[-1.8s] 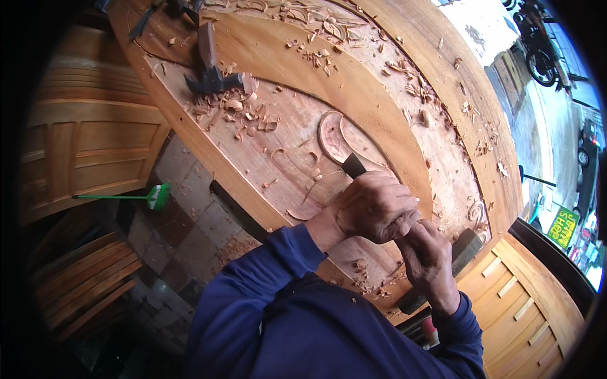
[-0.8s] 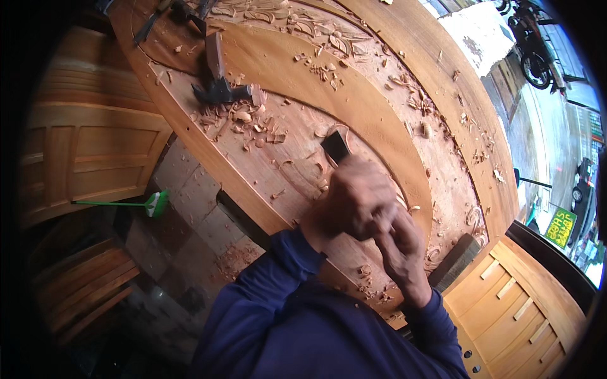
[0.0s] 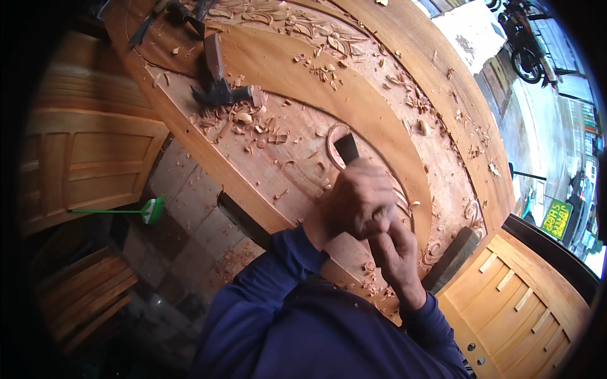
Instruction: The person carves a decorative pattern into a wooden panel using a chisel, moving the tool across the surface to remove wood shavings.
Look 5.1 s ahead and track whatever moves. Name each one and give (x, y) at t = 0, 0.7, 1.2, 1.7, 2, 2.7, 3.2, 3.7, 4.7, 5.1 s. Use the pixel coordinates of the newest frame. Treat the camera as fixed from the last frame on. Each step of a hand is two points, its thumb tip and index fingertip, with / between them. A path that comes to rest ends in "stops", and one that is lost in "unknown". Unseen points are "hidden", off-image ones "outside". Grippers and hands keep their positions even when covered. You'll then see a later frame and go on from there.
wide flat chisel with wooden handle: (364, 185) (357, 164) (361, 181) (356, 206) (372, 195) (397, 259) (395, 247) (409, 256) (359, 330) (347, 287)
left hand: (391, 210)/(381, 202) (385, 193)/(377, 189) (396, 211)/(385, 201) (381, 229)/(375, 223) (396, 237)/(399, 221) (288, 192)/(302, 162) (283, 176)/(295, 150) (261, 92)/(264, 60) (346, 274)/(367, 268) (279, 251)/(306, 243)
right hand: (376, 228)/(369, 222) (367, 210)/(356, 200) (372, 223)/(363, 209) (364, 247)/(361, 235) (376, 241)/(376, 224) (386, 277)/(406, 259) (382, 265)/(404, 246) (391, 268)/(417, 261) (337, 332)/(360, 330) (332, 307)/(351, 295)

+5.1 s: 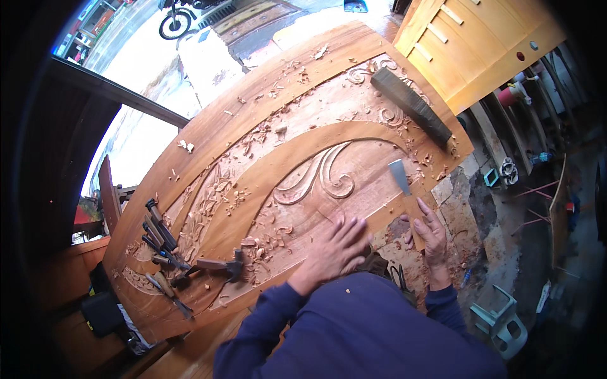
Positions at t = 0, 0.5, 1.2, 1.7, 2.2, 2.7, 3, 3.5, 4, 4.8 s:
wide flat chisel with wooden handle: (410, 203) (436, 170) (307, 142) (304, 144) (298, 145) (294, 158) (290, 145) (279, 154) (295, 143) (332, 210)
left hand: (363, 252)/(365, 229) (332, 272)/(331, 243) (252, 126)/(269, 109) (267, 105)/(301, 93) (294, 105)/(305, 97) (302, 110)/(307, 106) (286, 102)/(299, 97) (267, 108)/(274, 112) (257, 97)/(274, 97) (353, 197)/(344, 203)
right hand: (421, 220)/(422, 199) (453, 179)/(458, 166) (309, 116)/(332, 98) (304, 123)/(329, 101) (300, 121)/(323, 101) (294, 131)/(314, 109) (290, 124)/(313, 102) (273, 134)/(282, 109) (291, 125)/(297, 105) (360, 226)/(351, 215)

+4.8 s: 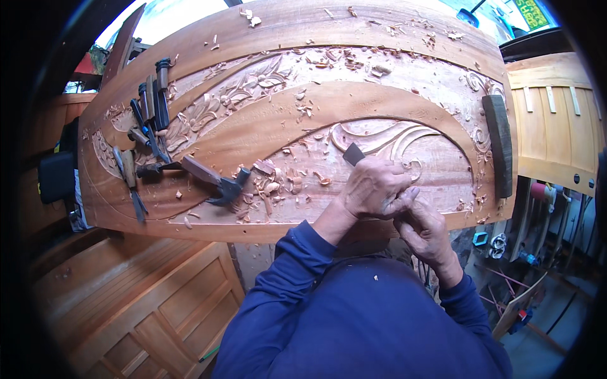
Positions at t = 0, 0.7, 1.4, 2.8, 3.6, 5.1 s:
wide flat chisel with wooden handle: (381, 188) (381, 183) (383, 185) (371, 190) (358, 194) (349, 188)
left hand: (416, 191)/(399, 188) (409, 181)/(395, 181) (407, 188)/(395, 189) (395, 201)/(382, 196) (379, 197)/(373, 193) (367, 198)/(359, 196)
right hand: (400, 223)/(398, 206) (396, 209)/(394, 192) (399, 222)/(399, 201) (388, 226)/(392, 206) (385, 233)/(388, 215) (351, 227)/(361, 213)

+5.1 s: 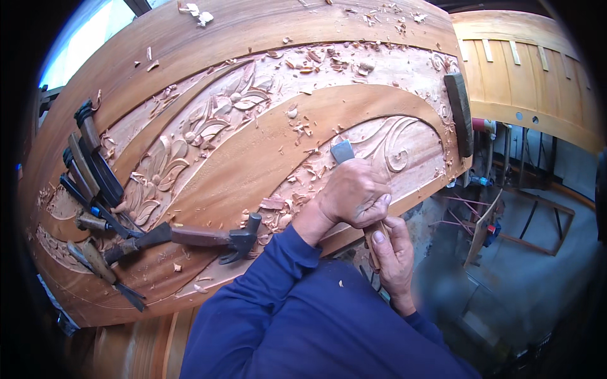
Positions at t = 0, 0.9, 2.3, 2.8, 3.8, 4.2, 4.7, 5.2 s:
wide flat chisel with wooden handle: (360, 197) (412, 186) (358, 194) (357, 197) (354, 195) (362, 199) (341, 204) (350, 198)
left hand: (382, 203)/(371, 201) (419, 205)/(440, 181) (385, 193)/(368, 198) (381, 185)/(369, 193) (376, 193)/(363, 197) (383, 211)/(377, 201) (366, 196)/(351, 198) (371, 187)/(361, 190)
right hand: (378, 233)/(377, 216) (426, 218)/(423, 194) (364, 226)/(368, 199) (366, 222)/(371, 195) (358, 224)/(363, 197) (373, 229)/(370, 200) (360, 227)/(351, 199) (370, 218)/(360, 194)

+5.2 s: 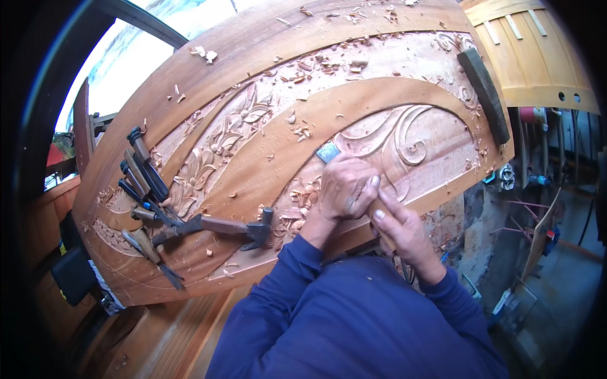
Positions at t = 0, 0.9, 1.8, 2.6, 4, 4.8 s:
wide flat chisel with wooden handle: (358, 192) (358, 189) (348, 208) (346, 194) (461, 139) (458, 137)
left hand: (376, 179)/(370, 184) (380, 175)/(371, 183) (363, 191)/(355, 195) (369, 191)/(361, 189) (422, 212)/(425, 189) (329, 205)/(330, 182)
right hand: (378, 212)/(372, 189) (379, 208)/(372, 185) (361, 226)/(356, 202) (367, 224)/(360, 197) (464, 158)/(465, 133) (461, 158)/(462, 133)

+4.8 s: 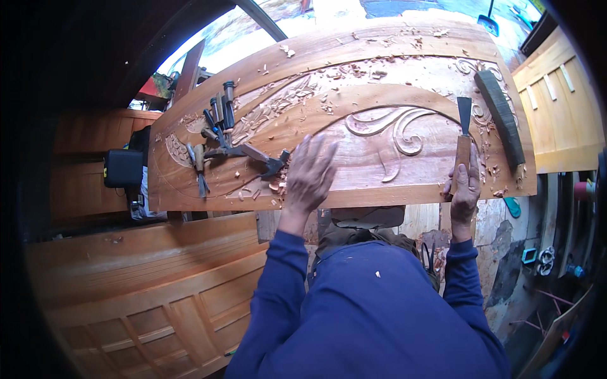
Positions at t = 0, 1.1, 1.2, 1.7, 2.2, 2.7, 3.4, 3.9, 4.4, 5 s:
wide flat chisel with wooden handle: (463, 147) (355, 210) (356, 211) (356, 206) (358, 198) (361, 196) (369, 211) (374, 193) stops
left hand: (332, 166)/(336, 146) (377, 212)/(369, 212) (376, 211)/(368, 211) (373, 209)/(367, 208) (375, 200)/(369, 200) (377, 201)/(371, 202) (387, 207)/(378, 206) (392, 196)/(382, 198) (393, 194)/(384, 194) (395, 190)/(385, 193)
right hand: (463, 166)/(470, 146) (364, 227)/(362, 214) (362, 226)/(362, 213) (360, 223)/(359, 213) (359, 213)/(363, 197) (361, 215)/(362, 201) (368, 221)/(369, 208) (376, 212)/(374, 198) stops

